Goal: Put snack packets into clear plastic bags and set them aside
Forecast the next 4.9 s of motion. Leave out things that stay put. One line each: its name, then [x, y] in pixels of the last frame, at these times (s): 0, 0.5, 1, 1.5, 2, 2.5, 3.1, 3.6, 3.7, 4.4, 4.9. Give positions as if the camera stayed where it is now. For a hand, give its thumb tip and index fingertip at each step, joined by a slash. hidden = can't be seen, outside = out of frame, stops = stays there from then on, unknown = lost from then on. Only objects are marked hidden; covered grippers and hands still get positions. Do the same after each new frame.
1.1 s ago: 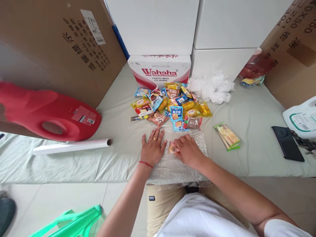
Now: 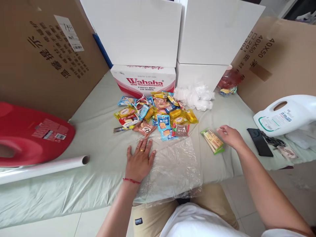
green-edged wafer snack packet: [213, 140] [208, 141] [207, 148] [203, 156] [202, 157] [198, 153] [163, 157] [162, 157] [163, 157] [167, 156] [167, 156]
clear plastic bag: [171, 168] [171, 168] [171, 168] [172, 169] [172, 168] [171, 170] [168, 173] [168, 174] [168, 175] [169, 172] [164, 157]
right hand: [217, 129]/[219, 129] [206, 143]/[209, 139] [210, 151]/[208, 144] [202, 160]/[205, 146] [202, 163]/[206, 150] [197, 159]/[196, 145] [166, 164]/[163, 148] [165, 165]/[161, 151] [165, 164]/[160, 150] [179, 185]/[171, 185] [169, 144]/[167, 147]

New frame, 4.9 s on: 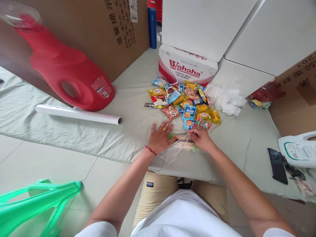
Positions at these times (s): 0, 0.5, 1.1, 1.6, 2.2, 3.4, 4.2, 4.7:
green-edged wafer snack packet: [185, 143] [182, 141] [182, 145] [184, 148] [184, 147] [182, 147] [177, 147] [175, 144]
left hand: [177, 135]/[174, 125] [164, 155]/[167, 135] [146, 127]/[145, 123] [179, 142]/[184, 137] [179, 141]/[182, 137] [179, 141]/[178, 143] [173, 145]/[174, 152] [151, 129]/[146, 124]
right hand: [190, 134]/[186, 136] [188, 134]/[187, 136] [188, 137]/[186, 139] [190, 140]/[190, 142] [195, 132]/[192, 133] [180, 126]/[182, 124] [180, 149]/[171, 139] [179, 154]/[168, 149]

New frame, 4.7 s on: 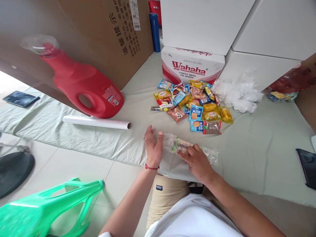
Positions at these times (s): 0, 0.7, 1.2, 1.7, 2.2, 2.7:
green-edged wafer snack packet: [183, 147] [185, 148] [187, 147] [193, 151] stops
clear plastic bag: [188, 147] [192, 149] [194, 150] [200, 156] stops
left hand: [158, 133]/[153, 127] [176, 145]/[176, 147] [182, 146]/[173, 134] [192, 151]/[185, 142] [191, 149]/[182, 142] [193, 152]/[186, 145]
right hand: [188, 157]/[176, 152] [185, 160]/[177, 153] [187, 163]/[179, 159] [208, 150]/[208, 141] [223, 177]/[220, 183] [207, 157]/[207, 159]

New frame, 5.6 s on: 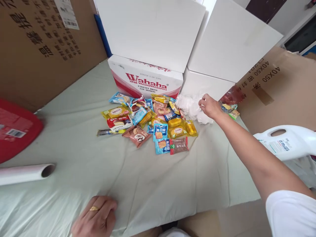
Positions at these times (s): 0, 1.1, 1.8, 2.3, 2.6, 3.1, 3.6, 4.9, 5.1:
clear plastic bag: [197, 107] [172, 153] [174, 154] [171, 155] [171, 157] [174, 160] [169, 164] [179, 155] [177, 154]
right hand: [201, 107]/[199, 106] [178, 148]/[176, 146] [181, 151]/[182, 150] [171, 157]/[173, 158] [171, 158]/[173, 159] [174, 162]/[177, 163] [176, 161]/[177, 164] [185, 152]/[184, 155] [182, 158]/[182, 155]

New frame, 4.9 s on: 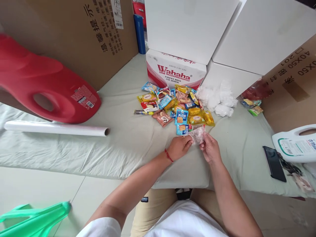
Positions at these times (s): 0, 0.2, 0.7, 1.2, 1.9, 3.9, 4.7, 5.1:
clear plastic bag: [197, 136] [196, 135] [195, 134] [193, 136] [195, 142] [186, 141] [185, 143] [194, 147]
left hand: [194, 142]/[192, 145] [190, 135]/[188, 140] [196, 143]/[191, 137] [187, 129]/[183, 132] [187, 128]/[186, 133] [181, 124]/[180, 132] [179, 123]/[181, 129] [178, 123]/[179, 129]
right hand: [203, 132]/[202, 137] [201, 137]/[200, 137] [191, 136]/[195, 138] [197, 140]/[199, 139] [205, 145]/[207, 145] [182, 153]/[187, 160] [192, 155]/[195, 160] [218, 160]/[217, 163]

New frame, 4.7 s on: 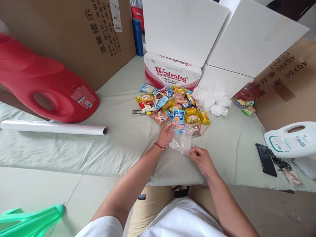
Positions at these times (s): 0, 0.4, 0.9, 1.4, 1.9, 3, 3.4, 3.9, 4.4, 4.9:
clear plastic bag: [182, 141] [191, 145] [192, 145] [192, 147] [192, 151] [188, 156] [187, 147] [181, 147] [181, 147] [180, 160]
left hand: [176, 122]/[177, 128] [175, 122]/[176, 128] [175, 122]/[175, 130] [181, 126]/[178, 127] [181, 126]/[181, 127] [185, 133]/[186, 138] [170, 132]/[169, 135] [153, 135]/[150, 134] [177, 157]/[179, 142] [160, 180]/[166, 185]
right hand: [189, 152]/[191, 157] [213, 156]/[212, 160] [215, 164]/[217, 169] [200, 128]/[197, 127] [191, 131]/[191, 134] [188, 139]/[184, 136] [212, 136]/[206, 137] [207, 141]/[206, 144] [201, 138]/[200, 140] [199, 135]/[201, 138]

